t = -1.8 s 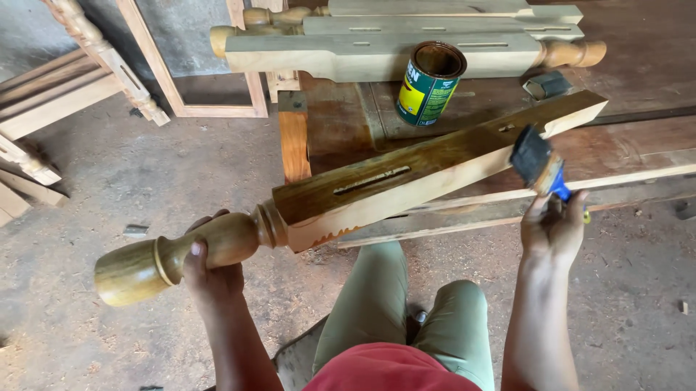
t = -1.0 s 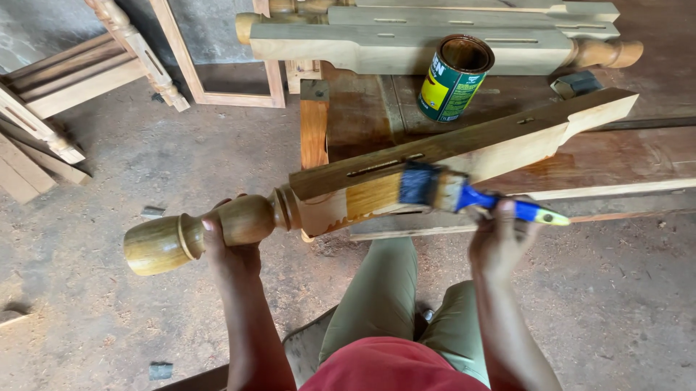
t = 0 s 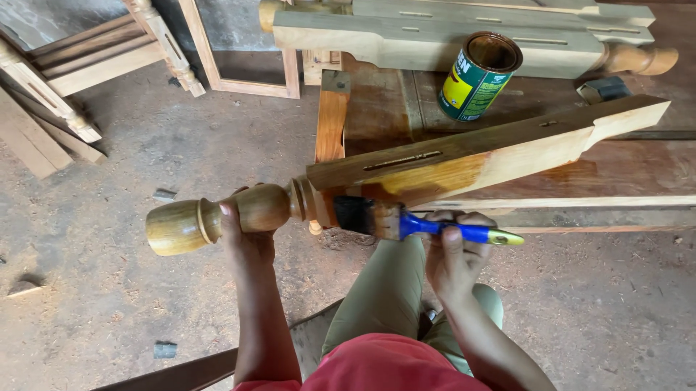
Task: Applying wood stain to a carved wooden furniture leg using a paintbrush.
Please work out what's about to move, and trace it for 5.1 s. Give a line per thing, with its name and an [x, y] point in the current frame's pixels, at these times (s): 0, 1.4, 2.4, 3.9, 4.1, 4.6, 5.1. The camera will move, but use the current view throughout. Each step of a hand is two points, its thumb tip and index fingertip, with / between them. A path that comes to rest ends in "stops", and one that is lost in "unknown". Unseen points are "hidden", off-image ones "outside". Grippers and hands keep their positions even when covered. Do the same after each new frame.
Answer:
blue-handled paintbrush: [419, 224] [440, 223] [446, 218] [510, 213] [589, 198] [482, 220] [476, 233]
left hand: [222, 209]/[248, 187] [219, 208]/[245, 186] [221, 211]/[246, 189] [218, 210]/[245, 188] [215, 212]/[243, 187] [209, 216]/[234, 190] [213, 217]/[234, 192]
right hand: [452, 232]/[460, 219] [473, 232]/[482, 222] [480, 227]/[492, 219] [533, 229]/[551, 224] [610, 214]/[629, 215] [481, 236]/[493, 258] [491, 250]/[499, 253]

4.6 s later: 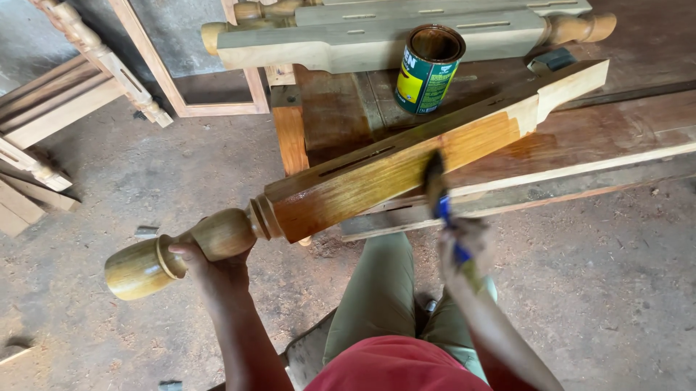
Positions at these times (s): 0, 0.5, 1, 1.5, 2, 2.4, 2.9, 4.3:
carved wooden furniture leg: [361, 181] [359, 182] [358, 180] [357, 182] [355, 183] [356, 181] [356, 182] [346, 186]
blue-handled paintbrush: [446, 214] [446, 226] [444, 232] [499, 183] [541, 140] [499, 173] [638, 106] [644, 103]
left hand: [171, 253]/[200, 220] [174, 253]/[200, 222] [172, 254]/[198, 221] [176, 249]/[202, 219] [179, 243]/[206, 216] [180, 238]/[212, 215] [187, 236]/[213, 220] [174, 223]/[190, 212]
right hand: [447, 229]/[461, 250] [461, 241]/[470, 243] [458, 244]/[475, 247] [514, 192]/[530, 194] [541, 142]/[549, 146] [514, 177]/[525, 171] [661, 100]/[680, 103] [645, 105]/[660, 107]

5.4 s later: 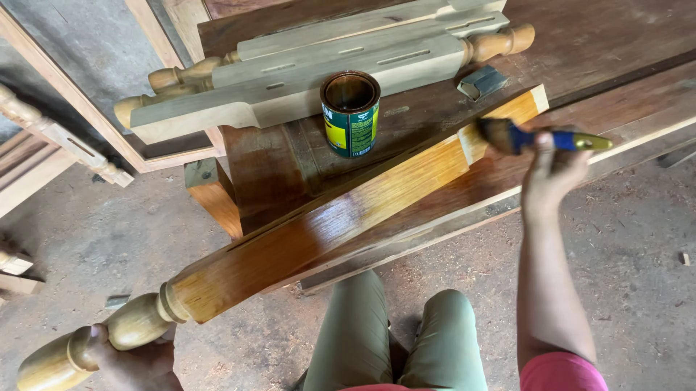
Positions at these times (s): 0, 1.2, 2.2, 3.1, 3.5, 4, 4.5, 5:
blue-handled paintbrush: [535, 139] [551, 115] [539, 128] [533, 142] [551, 131] [543, 125] [535, 123] [520, 107]
right hand: [543, 132]/[547, 134] [569, 104]/[586, 99] [567, 109]/[569, 111] [536, 134]/[569, 128] [553, 123]/[586, 118] [548, 115]/[589, 106] [555, 108]/[584, 102] [538, 89]/[555, 84]

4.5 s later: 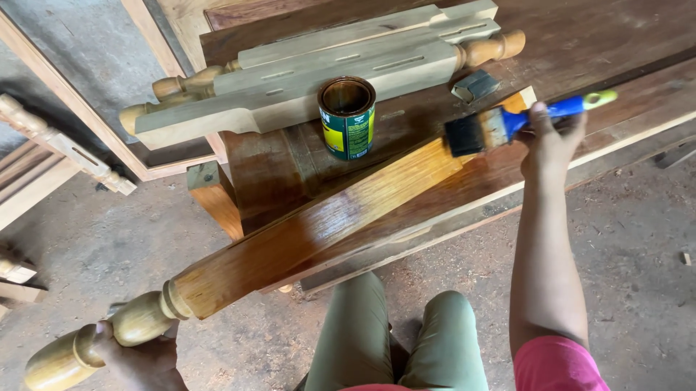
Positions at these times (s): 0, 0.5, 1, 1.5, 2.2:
blue-handled paintbrush: [524, 121] [509, 106] [531, 109] [504, 115] [534, 135]
right hand: [543, 105]/[572, 99] [526, 88]/[543, 82] [541, 95]/[571, 81] [515, 97]/[551, 76] [546, 125]/[569, 120]

